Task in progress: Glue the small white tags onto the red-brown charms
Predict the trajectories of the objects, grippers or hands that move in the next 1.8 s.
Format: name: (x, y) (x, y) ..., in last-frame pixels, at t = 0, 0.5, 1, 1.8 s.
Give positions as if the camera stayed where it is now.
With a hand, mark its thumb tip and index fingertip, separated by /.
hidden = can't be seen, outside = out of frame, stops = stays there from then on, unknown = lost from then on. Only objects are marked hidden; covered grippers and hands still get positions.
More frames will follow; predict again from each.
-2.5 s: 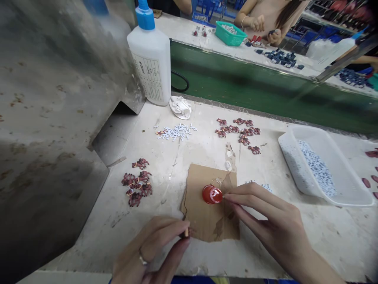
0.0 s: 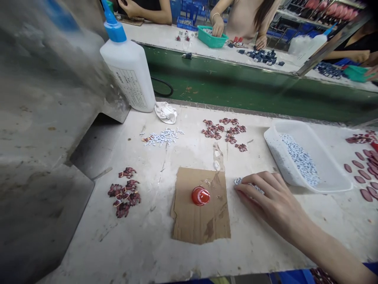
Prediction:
small white tag: hidden (215, 197) (208, 196) (203, 228)
right hand: (245, 188)/(237, 191) (221, 198)/(218, 203) (218, 197)/(211, 203) (207, 231)/(203, 239)

